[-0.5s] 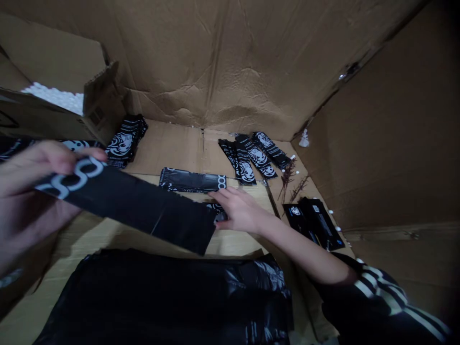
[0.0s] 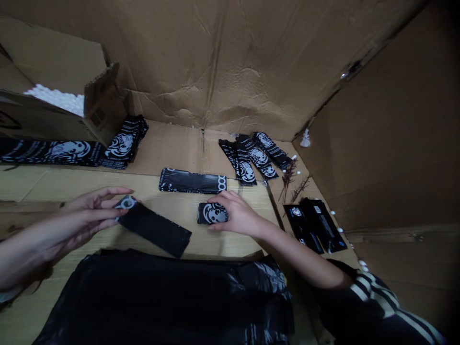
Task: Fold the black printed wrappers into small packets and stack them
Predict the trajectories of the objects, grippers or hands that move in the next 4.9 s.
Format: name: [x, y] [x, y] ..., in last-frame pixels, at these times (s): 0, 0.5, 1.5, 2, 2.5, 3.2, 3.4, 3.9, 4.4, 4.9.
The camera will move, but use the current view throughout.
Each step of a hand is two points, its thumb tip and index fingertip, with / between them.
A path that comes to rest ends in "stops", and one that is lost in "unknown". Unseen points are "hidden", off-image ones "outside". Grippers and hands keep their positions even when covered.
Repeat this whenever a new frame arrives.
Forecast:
stack of folded black printed wrappers: [214, 213] [216, 212] [218, 222] [219, 216] [216, 215] [210, 213] stops
black printed wrapper: [152, 226] [168, 220] [198, 210] [195, 213] [194, 213] [194, 208] stops
right hand: [207, 229]/[206, 203] [209, 223]/[204, 196] [224, 232]/[228, 182] [226, 227]/[220, 189] [213, 227]/[210, 204] [207, 222]/[199, 207] [208, 225]/[199, 208] [207, 227]/[196, 212] [208, 220]/[194, 214] [205, 220]/[195, 213]

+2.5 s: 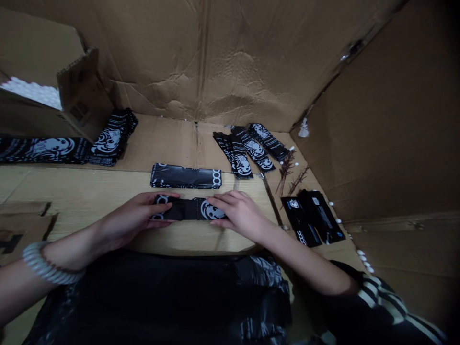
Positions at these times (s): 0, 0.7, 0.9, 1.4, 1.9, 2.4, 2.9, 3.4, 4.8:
black printed wrapper: [189, 209] [188, 204] [188, 203] [188, 203] [187, 202] [187, 203] [209, 208] [213, 207] [205, 205]
right hand: [209, 223]/[205, 199] [202, 217]/[194, 202] [203, 221]/[194, 204] [203, 223]/[191, 208] [204, 216]/[189, 210] [201, 215]/[190, 209] [215, 221]/[214, 189] [215, 226]/[212, 189] [213, 221]/[205, 194]

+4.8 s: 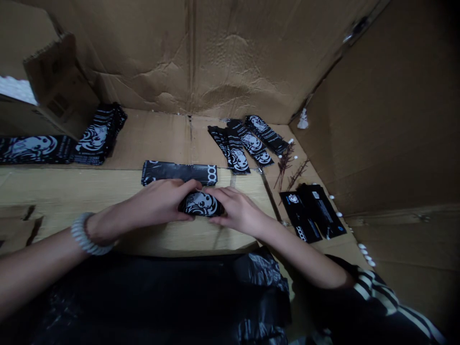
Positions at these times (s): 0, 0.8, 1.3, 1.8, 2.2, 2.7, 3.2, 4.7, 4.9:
stack of folded black printed wrappers: [201, 205] [196, 204] [195, 206] [198, 204] [197, 205] [193, 206] [194, 206] [189, 206] [188, 206]
black printed wrapper: [179, 172] [179, 172] [179, 172] [179, 171] [180, 172] [180, 172] [188, 173] [246, 176] [261, 172]
left hand: [190, 214]/[198, 191] [189, 203]/[196, 188] [185, 205]/[190, 187] [199, 216]/[197, 186] [196, 215]/[196, 196] [190, 216]/[191, 197] [195, 215]/[198, 192] [179, 213]/[186, 191] [180, 214]/[186, 189]
right hand: [209, 219]/[200, 191] [199, 216]/[195, 190] [203, 214]/[196, 194] [211, 184]/[209, 163] [212, 180]/[207, 163] [216, 183]/[211, 164] [220, 186]/[216, 162] [292, 167]/[278, 164] [306, 160]/[299, 157]

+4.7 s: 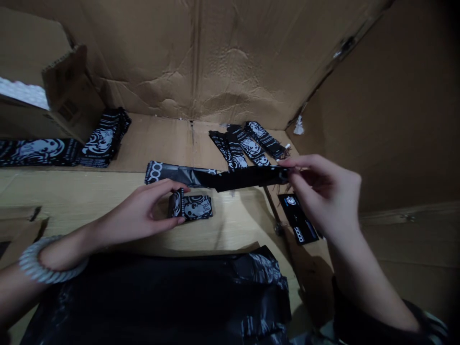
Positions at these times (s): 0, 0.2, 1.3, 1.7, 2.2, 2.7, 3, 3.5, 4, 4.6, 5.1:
black printed wrapper: [248, 178] [262, 175] [214, 203] [213, 202] [191, 207] [192, 207] [191, 207] [191, 207] [193, 206] [192, 209] [190, 209]
left hand: [183, 214]/[189, 193] [184, 214]/[190, 191] [195, 216]/[198, 195] [193, 219]/[194, 208] [172, 217]/[170, 195] unknown
right hand: [290, 170]/[277, 168] [302, 164]/[296, 161] [234, 195]/[236, 191] [212, 209]/[215, 193] [201, 218]/[193, 199] [197, 225]/[192, 195] [199, 222]/[190, 195] [200, 227]/[204, 183] [196, 219]/[199, 188] [191, 218]/[192, 193] [193, 220]/[192, 195]

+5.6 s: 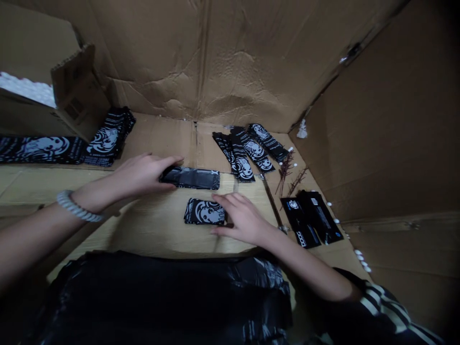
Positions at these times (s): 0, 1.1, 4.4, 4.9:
black printed wrapper: [187, 177] [180, 176] [186, 207] [185, 206]
left hand: [175, 184]/[179, 160] [152, 173]/[144, 165] [163, 198]/[174, 204] unknown
right hand: [208, 228]/[209, 197] [220, 184]/[222, 180] [207, 224]/[205, 192] [209, 226]/[205, 192]

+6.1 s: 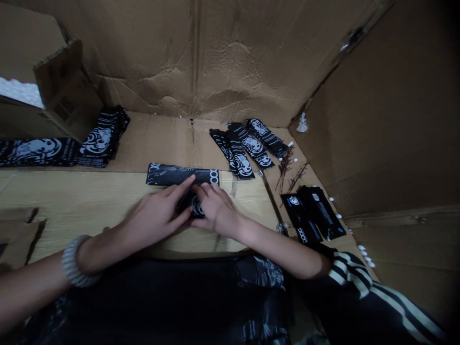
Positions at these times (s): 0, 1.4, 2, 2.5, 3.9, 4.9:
left hand: [190, 205]/[191, 176] [190, 221]/[194, 196] [183, 214]/[193, 194] [192, 202]/[170, 213] [196, 236]/[206, 197] [190, 218]/[199, 195]
right hand: [188, 220]/[191, 191] [199, 239]/[201, 186] [203, 219]/[201, 195] [200, 221]/[197, 192] [190, 239]/[192, 205] [213, 180]/[217, 174]

